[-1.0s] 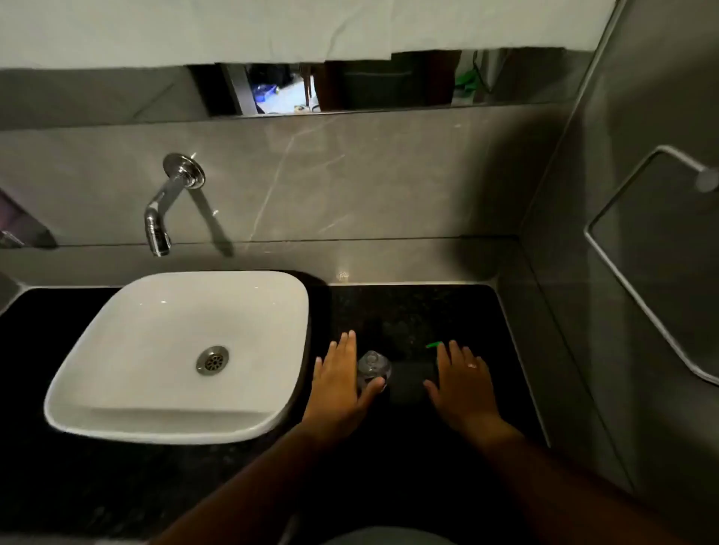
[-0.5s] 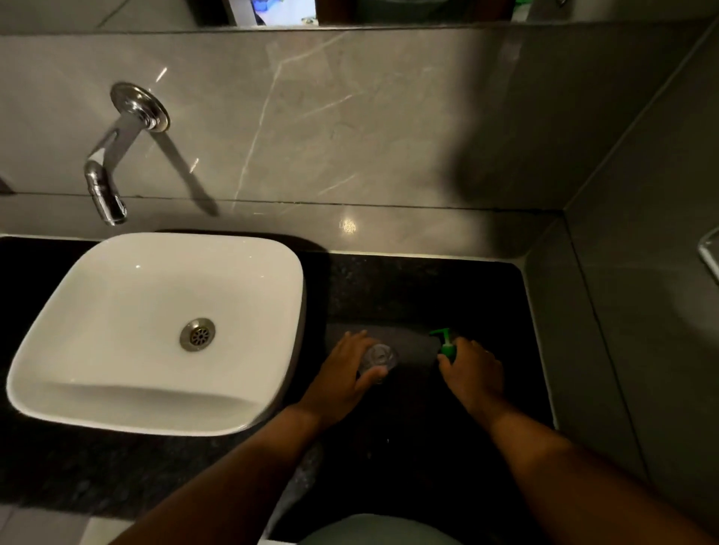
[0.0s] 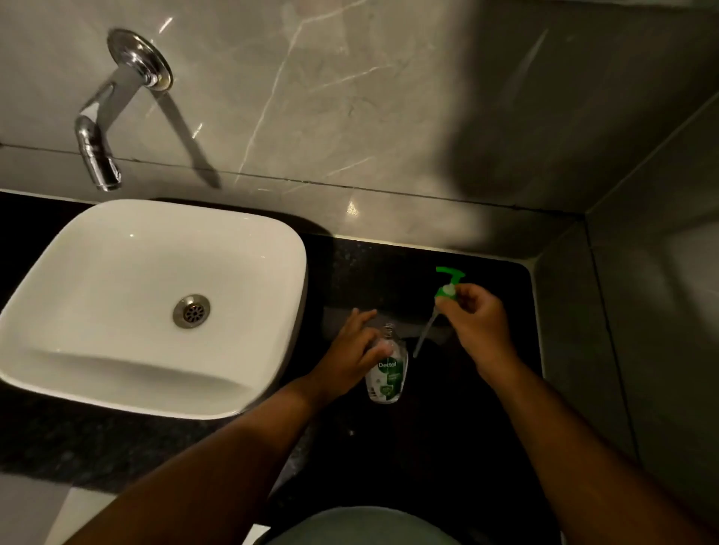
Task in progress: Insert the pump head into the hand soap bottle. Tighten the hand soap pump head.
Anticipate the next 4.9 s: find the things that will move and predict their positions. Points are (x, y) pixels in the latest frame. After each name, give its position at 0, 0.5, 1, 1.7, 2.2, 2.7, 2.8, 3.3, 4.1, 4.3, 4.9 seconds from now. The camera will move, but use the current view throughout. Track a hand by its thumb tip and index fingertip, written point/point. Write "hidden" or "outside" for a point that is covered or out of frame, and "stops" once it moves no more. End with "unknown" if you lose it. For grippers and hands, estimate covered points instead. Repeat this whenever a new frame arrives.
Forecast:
green soap pump head with tube: (447, 291) (426, 265) (397, 324) (393, 333) (396, 334) (399, 337) (396, 336) (394, 337) (393, 336) (391, 333) (391, 330)
clear hand soap bottle: (386, 369) (388, 370) (390, 370) (388, 384) (388, 384) (390, 384) (389, 384) stops
left hand: (392, 345)/(386, 350) (395, 352)/(388, 342) (399, 350)/(400, 316) (396, 366)/(387, 345) (400, 375)/(392, 338) (401, 377)/(392, 349) (400, 375)/(392, 346) (398, 374)/(389, 340) (397, 373)/(389, 339) (394, 371)/(386, 336) (395, 371)/(386, 343)
right hand: (437, 298)/(444, 290) (417, 274)/(419, 263) (392, 339)/(395, 315) (393, 340)/(403, 308) (386, 345)/(404, 311) (378, 345)/(401, 312) (380, 345)/(400, 308) (389, 350)/(410, 308) (387, 345)/(402, 314) (383, 344)/(383, 331) (385, 340)/(378, 334)

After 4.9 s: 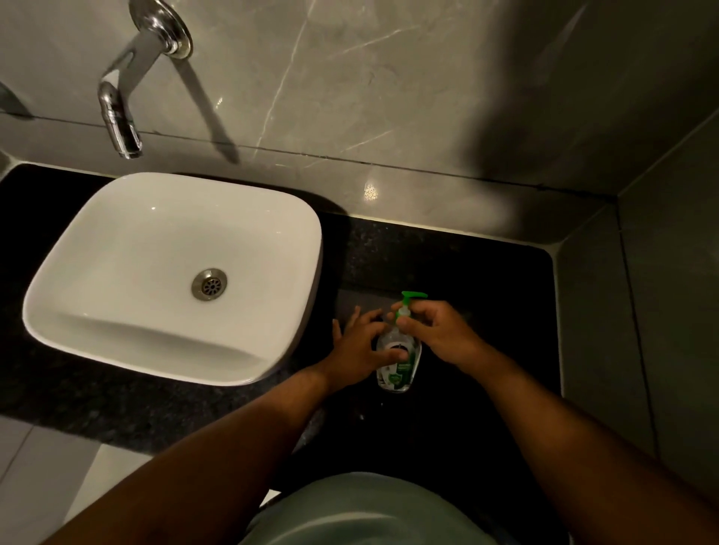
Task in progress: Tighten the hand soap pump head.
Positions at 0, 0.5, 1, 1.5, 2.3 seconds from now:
green soap pump head with tube: (404, 309) (401, 305) (404, 309) (415, 335) (409, 349)
left hand: (407, 351)/(399, 323) (403, 347)/(389, 322) (405, 347)/(394, 318) (412, 366)/(398, 332) (413, 367)/(401, 333)
right hand: (399, 319)/(392, 313) (388, 315)/(388, 308) (388, 322)/(396, 306) (443, 347)/(443, 321) (406, 341)/(410, 342)

